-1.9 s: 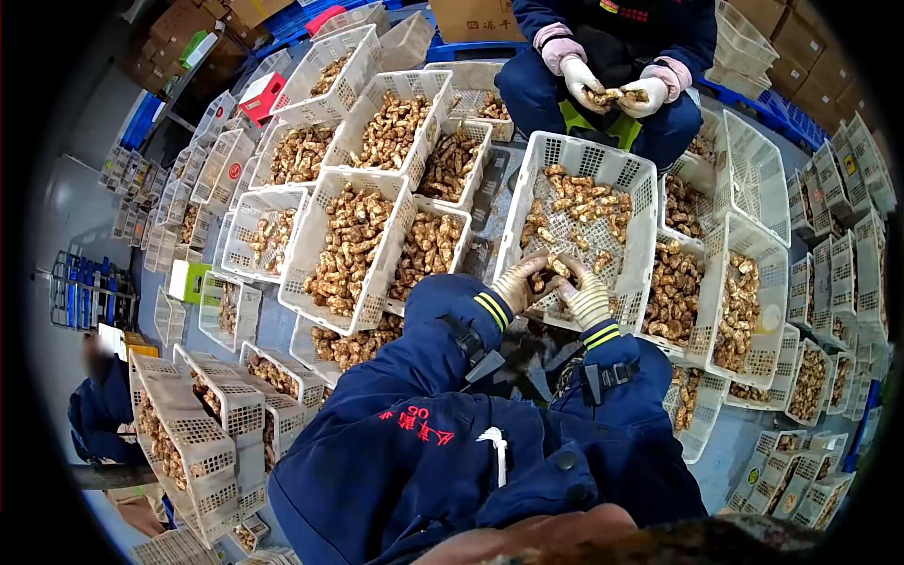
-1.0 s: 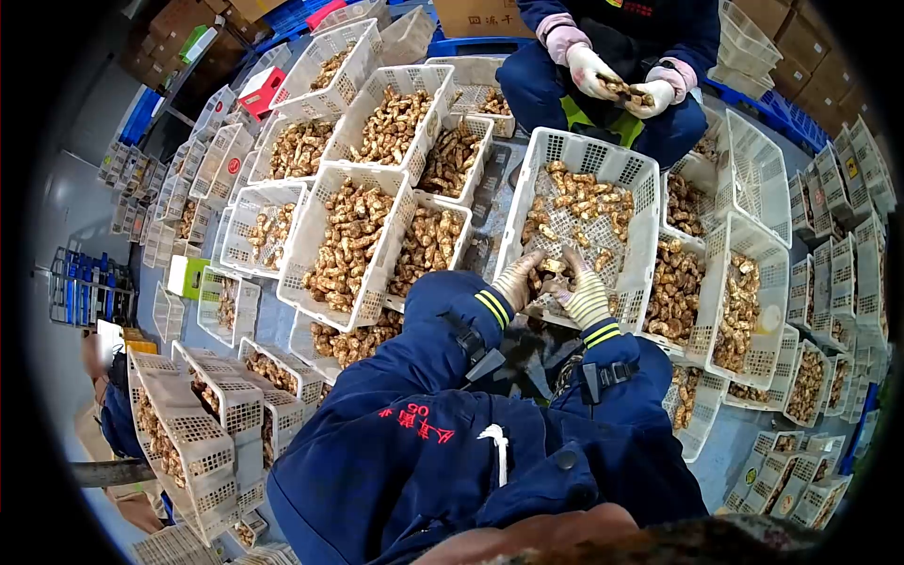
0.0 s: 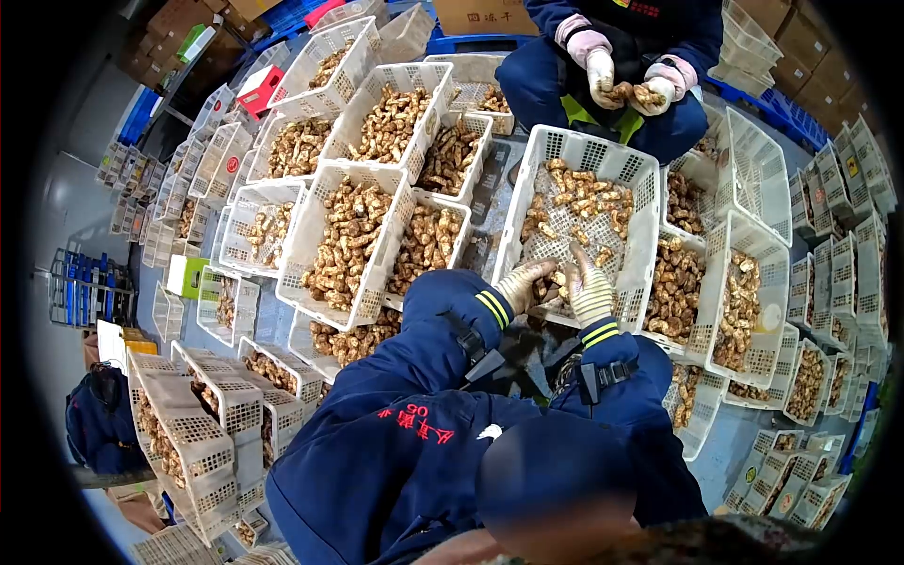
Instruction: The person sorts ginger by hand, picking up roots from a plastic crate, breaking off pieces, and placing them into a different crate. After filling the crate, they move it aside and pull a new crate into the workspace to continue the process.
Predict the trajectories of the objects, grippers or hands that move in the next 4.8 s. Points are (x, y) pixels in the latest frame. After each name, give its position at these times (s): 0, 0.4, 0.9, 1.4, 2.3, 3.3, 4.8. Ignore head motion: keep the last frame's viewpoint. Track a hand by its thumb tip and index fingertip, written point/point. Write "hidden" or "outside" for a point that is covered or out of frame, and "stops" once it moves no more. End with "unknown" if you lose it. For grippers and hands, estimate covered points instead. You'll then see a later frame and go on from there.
bunch of brown ginger roots: (548, 284) (541, 269) (546, 272) (543, 288) (519, 307) (539, 275) (508, 231)
left hand: (551, 263)/(557, 261) (535, 250)/(542, 249) (550, 259)/(550, 242) (553, 266)/(558, 258) (523, 285)/(530, 276) (536, 256)/(545, 251) (505, 214)/(510, 214)
right hand: (571, 268)/(575, 245) (576, 270)/(575, 254) (575, 261)/(583, 248) (572, 267)/(576, 246) (535, 303)/(534, 285) (549, 280)/(554, 257) (544, 236)/(557, 228)

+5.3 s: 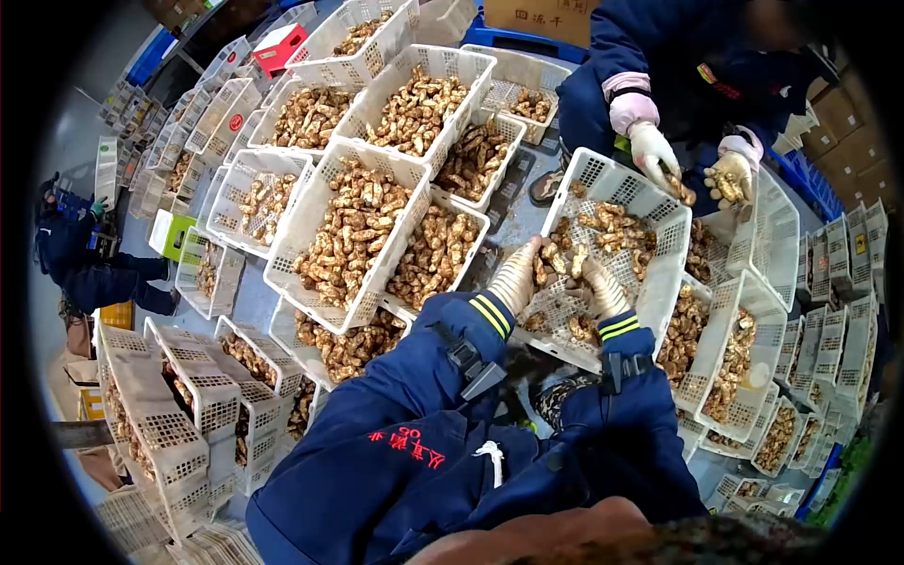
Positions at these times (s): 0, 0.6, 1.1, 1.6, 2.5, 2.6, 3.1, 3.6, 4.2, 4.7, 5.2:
bunch of brown ginger roots: (548, 260) (553, 268) (550, 273) (553, 273) (549, 269) (545, 266) (547, 268) (565, 290) (566, 273) (564, 283) (558, 290)
tan ginger root: (579, 261) (569, 267) (570, 269) (567, 275) (573, 277) (576, 276) (587, 270) (584, 286) (586, 281) (585, 285) (581, 288)
left hand: (538, 237)/(550, 244) (552, 251)/(555, 251) (552, 248)/(560, 254) (559, 256)/(558, 254) (558, 258)/(558, 249) (554, 253)/(551, 246) (556, 256)/(556, 248) (578, 277)/(577, 266) (579, 285)/(579, 251) (573, 276)/(576, 256) (575, 279)/(575, 266)
right hand: (589, 263)/(573, 256) (562, 280)/(573, 257) (589, 270)/(569, 272) (572, 280)/(570, 268) (581, 276)/(571, 271) (583, 274)/(576, 269) (584, 276)/(583, 269) (581, 300)/(591, 271) (589, 295)/(599, 266) (586, 292)/(600, 267) (578, 295)/(589, 269)

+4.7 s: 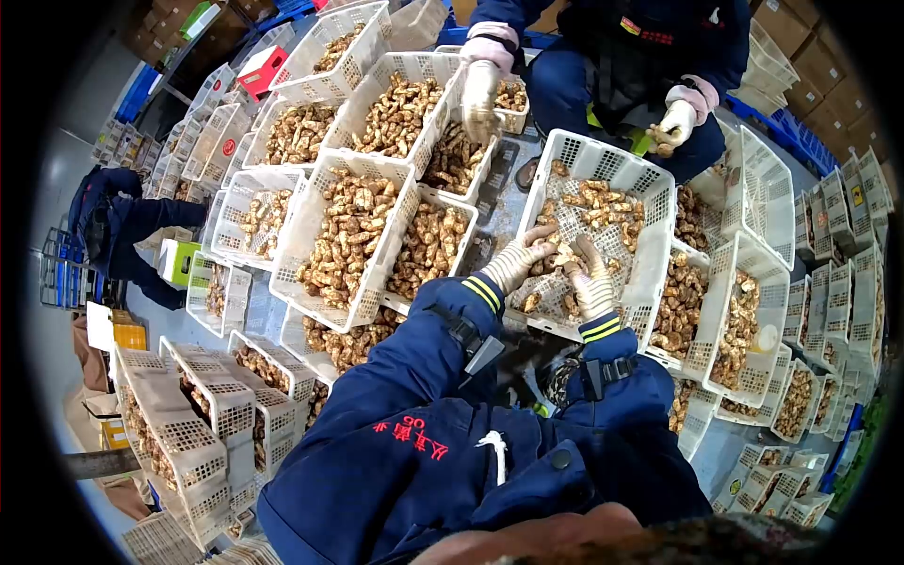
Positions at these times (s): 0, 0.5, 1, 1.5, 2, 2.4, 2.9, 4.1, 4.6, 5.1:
tan ginger root: (566, 257) (564, 261) (566, 259) (568, 263) (628, 244) (626, 244) (624, 245) (559, 259) (567, 263) (621, 269)
left hand: (552, 249)/(555, 231) (555, 252)/(556, 241) (552, 251)/(555, 243) (554, 256)/(556, 248) (544, 245)/(546, 241) (545, 246)/(547, 242) (547, 248)/(549, 243) (555, 261)/(554, 245) (553, 259)/(564, 252) (547, 256)/(547, 244)
right hand: (567, 263)/(580, 238) (561, 268)/(570, 242) (564, 270)/(575, 242) (573, 264)/(568, 254) (635, 251)/(637, 247) (633, 252)/(636, 246) (628, 251)/(631, 247) (565, 268)/(561, 254) (579, 271)/(571, 253) (636, 271)/(607, 255)

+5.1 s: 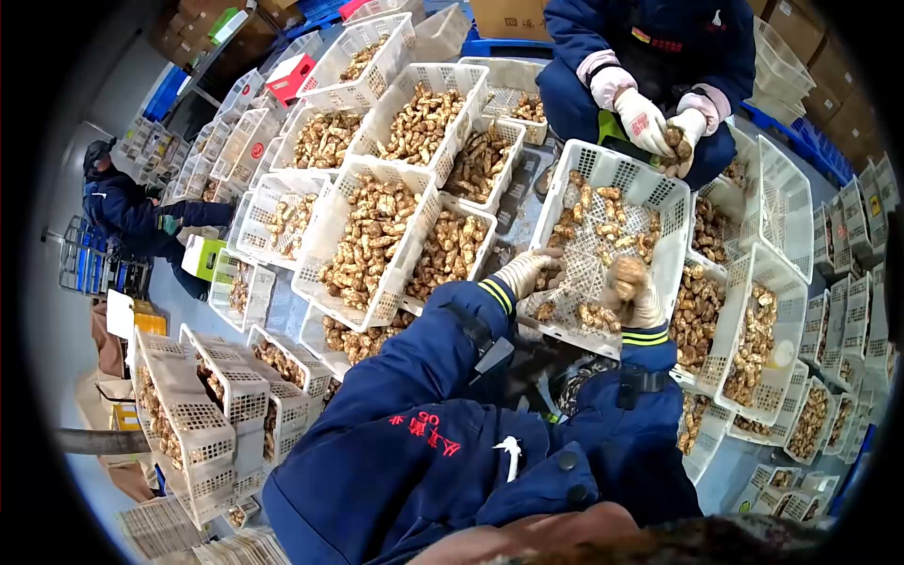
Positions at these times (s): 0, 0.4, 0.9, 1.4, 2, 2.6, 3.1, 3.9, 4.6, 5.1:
bunch of brown ginger roots: (548, 271) (550, 274) (549, 272) (549, 276) (550, 274) (549, 273) (552, 272) (557, 273) (547, 253) (521, 245)
tan ginger root: (626, 274) (574, 277) (634, 279) (570, 274) (594, 261) (590, 258) (590, 262) (574, 268) hidden hidden
left hand: (557, 263)/(560, 251) (557, 266)/(564, 256) (556, 263)/(560, 253) (558, 265)/(566, 255) (557, 266)/(562, 253) (557, 261)/(562, 251) (561, 254)/(566, 246) (568, 261)/(569, 254) (553, 233)/(563, 243) (523, 215)/(527, 219)
right hand: (639, 276)/(612, 260) (580, 281)/(578, 267) (650, 288)/(614, 269) (579, 278)/(575, 268) (605, 267)/(592, 256) (605, 263)/(596, 252) (602, 262)/(599, 255) (580, 274)/(577, 262) (598, 262)/(588, 257) (592, 267)/(583, 263)

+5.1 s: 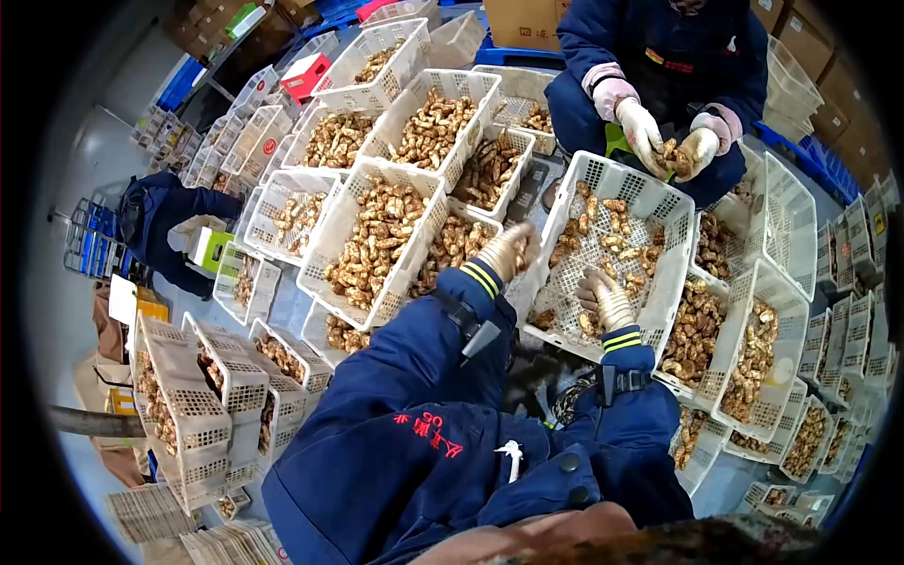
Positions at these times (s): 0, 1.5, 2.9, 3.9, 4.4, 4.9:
bunch of brown ginger roots: (525, 251) (551, 254) (558, 264) (560, 263) (564, 275) (562, 265)
left hand: (529, 223)/(532, 227) (554, 238)/(557, 235) (570, 241)/(575, 255) (571, 237)/(581, 244) (581, 257)/(584, 267) (574, 246)/(578, 250)
right hand: (594, 277)/(585, 273) (591, 326)/(596, 313) (603, 331)/(611, 323) (600, 267)/(599, 263) (597, 269)/(584, 277) (578, 328)/(590, 315)

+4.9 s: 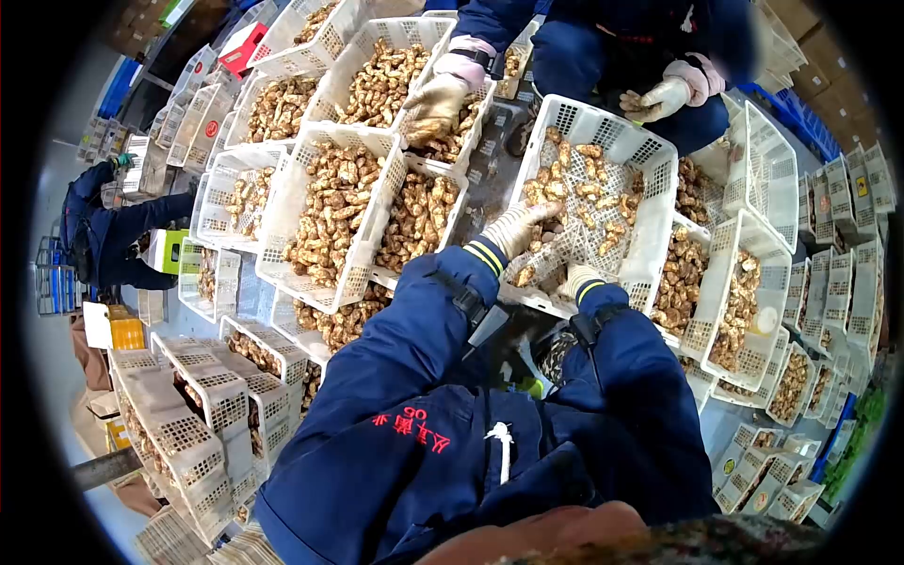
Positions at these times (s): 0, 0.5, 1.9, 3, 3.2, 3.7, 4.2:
bunch of brown ginger roots: (544, 226) (539, 215) (504, 180) (561, 227) (567, 230) (461, 174) (370, 191)
left hand: (556, 205)/(560, 208) (556, 206)/(558, 211) (518, 182)/(516, 190) (567, 224)/(571, 227) (571, 229)/(580, 226) (462, 167)/(466, 162) (330, 183)/(364, 165)
right hand: (560, 284)/(570, 269) (563, 286)/(574, 272) (579, 177)/(576, 169) (594, 246)/(590, 214) (593, 239)/(599, 205) (583, 236)/(590, 210) (577, 236)/(578, 218)

